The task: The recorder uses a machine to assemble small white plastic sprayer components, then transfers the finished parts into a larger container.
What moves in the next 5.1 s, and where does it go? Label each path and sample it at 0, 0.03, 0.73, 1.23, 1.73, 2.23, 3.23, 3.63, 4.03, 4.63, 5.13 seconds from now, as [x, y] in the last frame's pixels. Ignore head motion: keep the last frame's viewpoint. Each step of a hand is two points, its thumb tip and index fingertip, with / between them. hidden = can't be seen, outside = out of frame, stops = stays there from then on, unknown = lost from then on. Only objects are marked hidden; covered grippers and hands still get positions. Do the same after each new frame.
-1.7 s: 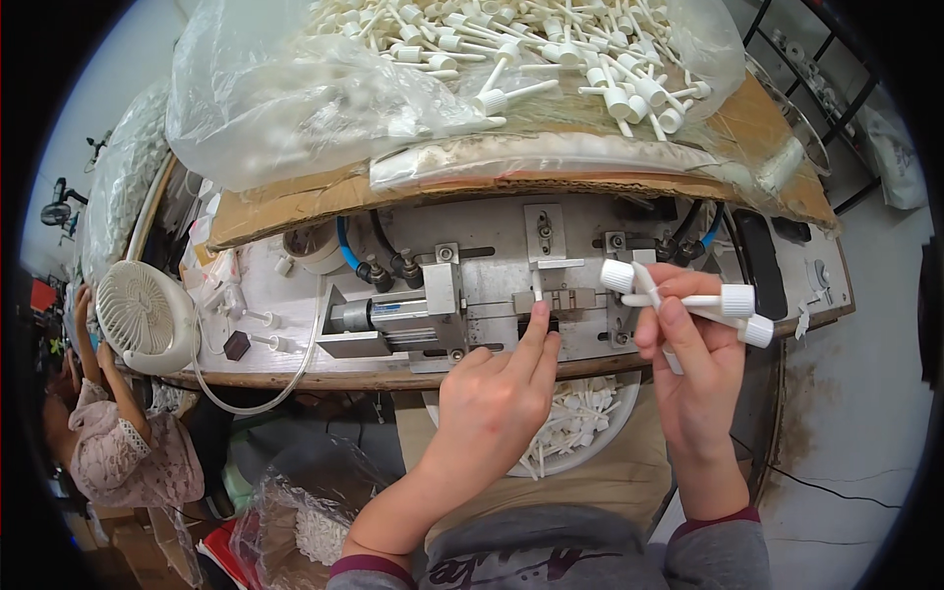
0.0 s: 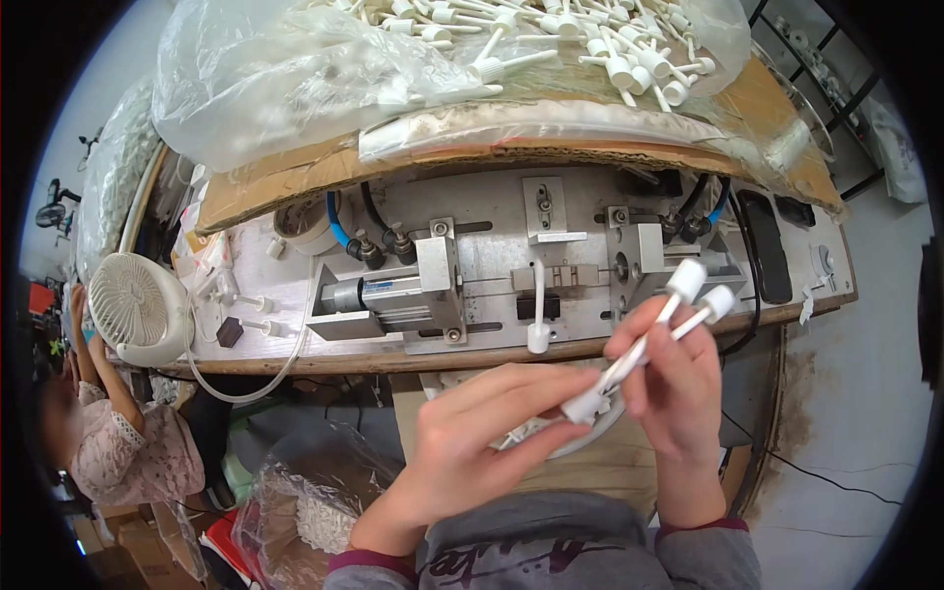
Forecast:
bunch of white plastic sprayer stems: [676, 314] [687, 304] [667, 392] [700, 418] [640, 399] [541, 310] [550, 332] hidden hidden hidden hidden
white plastic sprayer stem: [597, 392] [597, 403] [539, 282] hidden hidden hidden hidden hidden hidden hidden hidden
white plastic sprayer stem: hidden hidden hidden [539, 308] [538, 289] hidden hidden hidden hidden hidden hidden
bunch of white plastic sprayer stems: hidden hidden hidden hidden hidden hidden [680, 28] [641, 226] [638, 281] [680, 271] [702, 324]
white plastic sprayer stem: hidden hidden hidden hidden hidden hidden hidden hidden hidden [577, 400] [538, 278]
left hand: [578, 433]/[584, 382] [573, 438]/[582, 388] [550, 365]/[554, 323] [537, 373]/[548, 337] [578, 404]/[584, 351] [540, 373]/[544, 342] [565, 393]/[560, 351] [566, 351]/[564, 276] [562, 390]/[577, 340] [555, 445]/[562, 412] [543, 354]/[545, 326]
right hand: [662, 323]/[638, 317] [668, 313]/[645, 306] [639, 331]/[649, 298] [618, 353]/[642, 321] [641, 322]/[651, 282] [722, 68]/[665, 14] [639, 41]/[648, 33] [614, 251]/[600, 243] [601, 311]/[587, 304] [654, 280]/[648, 266] [649, 310]/[672, 293]

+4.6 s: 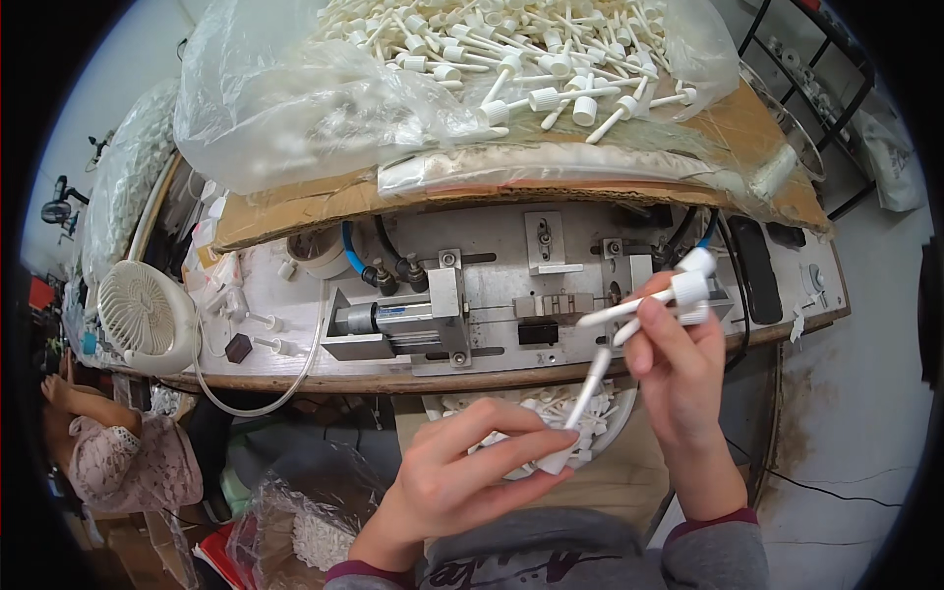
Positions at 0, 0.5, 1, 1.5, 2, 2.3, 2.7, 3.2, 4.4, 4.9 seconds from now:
bunch of white plastic sprayer stems: [671, 296] [692, 344] [614, 396] [630, 384] [628, 375] [654, 352] [648, 338] [612, 333] [545, 325] [539, 310]
white plastic sprayer stem: [577, 413] [541, 304] [545, 326] hidden hidden hidden hidden hidden hidden hidden
white plastic sprayer stem: hidden hidden [594, 369] [540, 304] [541, 334] hidden hidden hidden hidden hidden
white plastic sprayer stem: hidden hidden hidden hidden [580, 362] [549, 309] [545, 316] [537, 302] hidden hidden
bunch of white plastic sprayer stems: hidden hidden hidden hidden hidden hidden hidden hidden [623, 108] [598, 115]
left hand: [556, 457]/[563, 425] [545, 375]/[547, 349] [580, 419]/[585, 371] [544, 377]/[548, 346] [570, 418]/[579, 370] [541, 387]/[550, 354] [547, 391]/[551, 358] [541, 378]/[545, 348] [552, 201]/[551, 136] [539, 381]/[545, 353]
right hand: [647, 305]/[642, 292] [643, 332]/[664, 317] [599, 396]/[598, 364] [614, 377]/[617, 344] [598, 376]/[612, 338] [598, 392]/[648, 320] [605, 378]/[638, 346] [599, 380]/[610, 357] [561, 359]/[564, 331] [622, 104]/[604, 100]

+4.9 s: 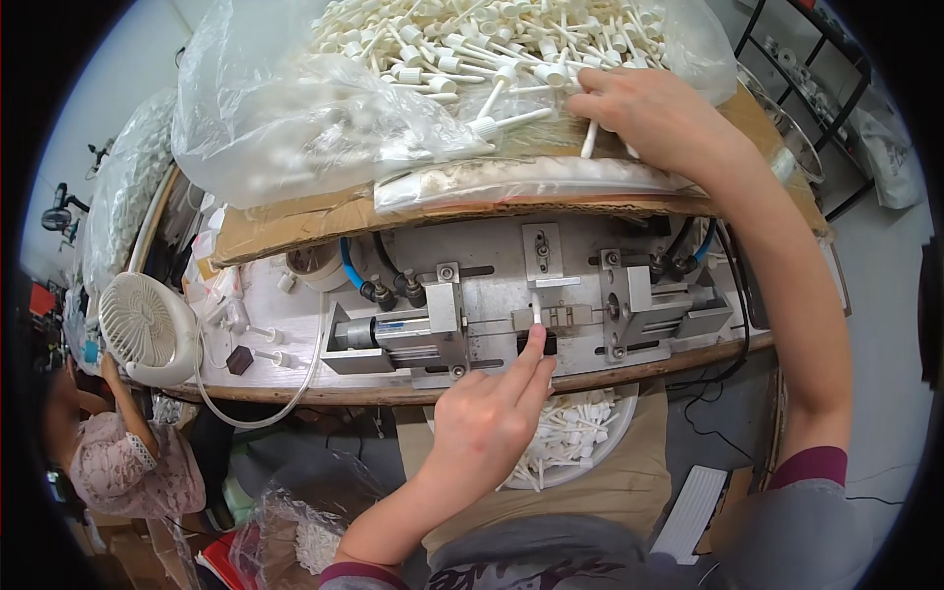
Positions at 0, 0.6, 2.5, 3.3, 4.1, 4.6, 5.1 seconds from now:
bunch of white plastic sprayer stems: [593, 125] [656, 269] [693, 368] hidden hidden hidden hidden
white plastic sprayer stem: hidden hidden [537, 330] [549, 393] [568, 481] [587, 498] hidden
left hand: [538, 392]/[543, 365] [584, 395]/[570, 345] [541, 397]/[543, 370] [553, 440]/[555, 408] [582, 511]/[596, 474] [578, 514]/[590, 481] [557, 501]/[564, 470]
right hand: [617, 113]/[599, 109] [624, 269]/[614, 272] [680, 379]/[668, 345] [792, 298]/[797, 295] unknown

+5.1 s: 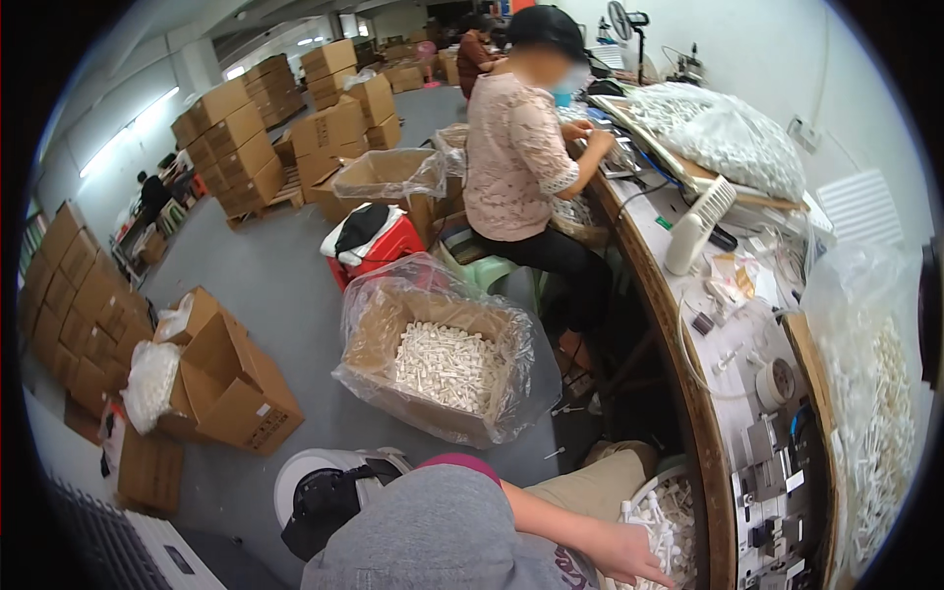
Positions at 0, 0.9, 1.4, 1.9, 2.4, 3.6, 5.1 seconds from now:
white plastic sprayer stem: hidden hidden hidden hidden hidden [854, 498] [762, 539]
left hand: [626, 585]/[671, 582] [622, 586]/[651, 586] outside/[656, 582] outside/[668, 589] [681, 573]/[700, 566] [868, 455]/[871, 447] [849, 506]/[857, 489]

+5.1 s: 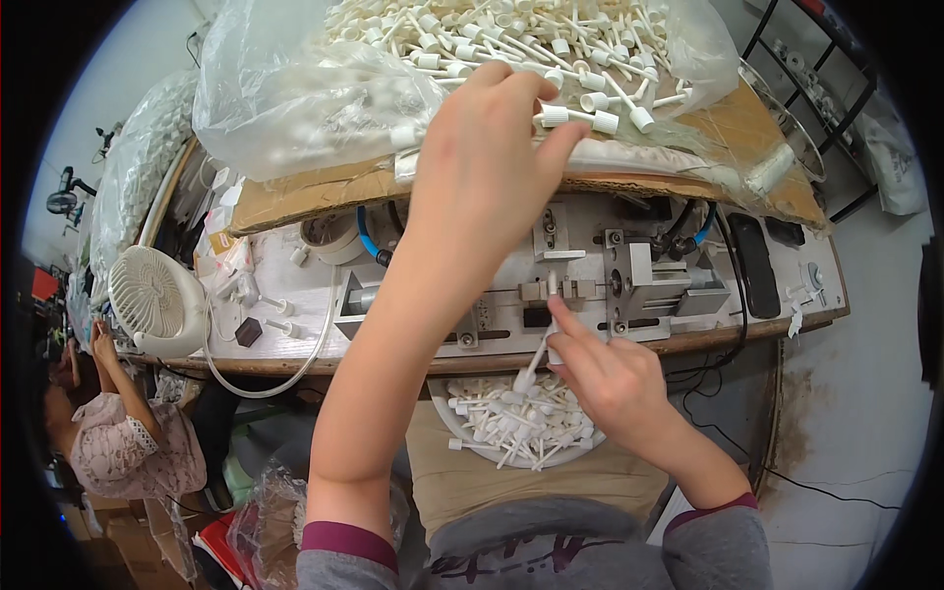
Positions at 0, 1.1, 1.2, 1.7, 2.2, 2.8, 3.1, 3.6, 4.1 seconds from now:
white plastic sprayer stem: [593, 119] [578, 128] [607, 127] [545, 318] [542, 288] hidden hidden hidden hidden
white plastic sprayer stem: hidden hidden hidden hidden [487, 51] [384, 224] [466, 344] [538, 334] [544, 284]
white plastic sprayer stem: hidden hidden hidden hidden hidden hidden hidden [527, 85] [643, 61]
left hand: [574, 135]/[547, 110] [547, 355]/[549, 332] [548, 358]/[549, 333] [416, 72]/[432, 55] [487, 69]/[479, 63] [430, 307]/[394, 234] [480, 402]/[475, 355] [538, 387]/[548, 355] [550, 357]/[553, 332]
right hand: [573, 367]/[565, 343] [605, 144]/[593, 125] [615, 168]/[609, 137] [559, 376]/[562, 355] [562, 357]/[560, 345] [409, 63]/[420, 52] [337, 166]/[344, 113] [521, 105]/[534, 99] [614, 73]/[627, 84]

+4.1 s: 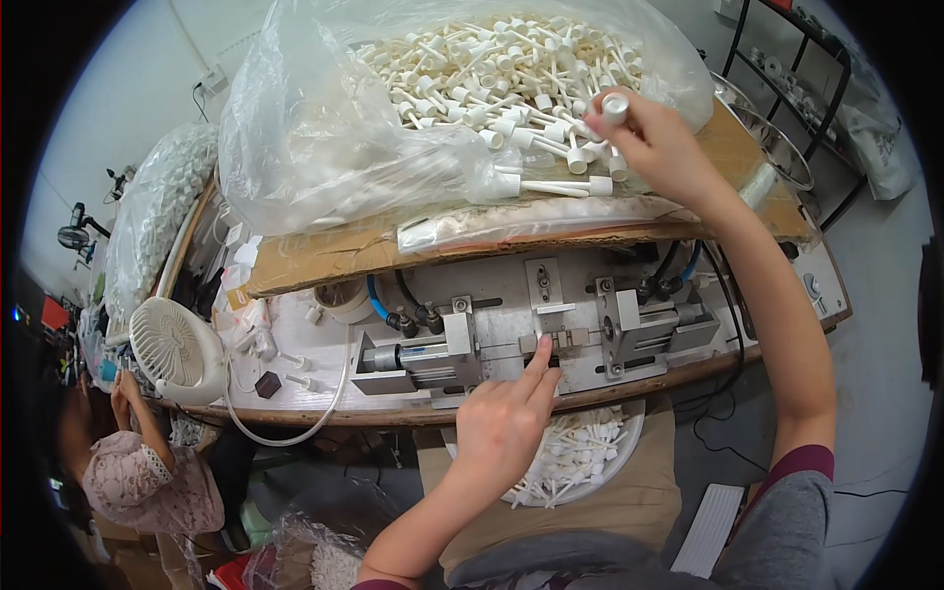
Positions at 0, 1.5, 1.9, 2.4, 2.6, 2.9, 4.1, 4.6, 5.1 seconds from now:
white plastic sprayer stem: [614, 109] [606, 350] [536, 337] hidden hidden hidden hidden hidden hidden
white plastic sprayer stem: [531, 187] [531, 187] [526, 176] [529, 346] [538, 351] [537, 337] hidden hidden hidden
white plastic sprayer stem: [581, 186] [581, 186] [581, 186] [581, 186] [562, 183] [564, 194] [535, 336] [543, 371] hidden
white plastic sprayer stem: hidden hidden hidden hidden hidden hidden [477, 167] [532, 282] [537, 351]
left hand: [550, 401]/[550, 378] [542, 335]/[546, 304] [512, 180]/[517, 161] [532, 397]/[535, 362] [548, 413]/[549, 390] [548, 407]/[550, 382] [452, 170]/[453, 159] [545, 323]/[541, 288] [539, 413]/[543, 385]
right hand: [587, 126]/[601, 133] [605, 400]/[605, 371] [561, 405]/[557, 386] [608, 216]/[609, 196] [590, 181]/[586, 165] [583, 199]/[569, 184] [563, 400]/[561, 390] [578, 306]/[590, 277] [548, 186]/[563, 157]

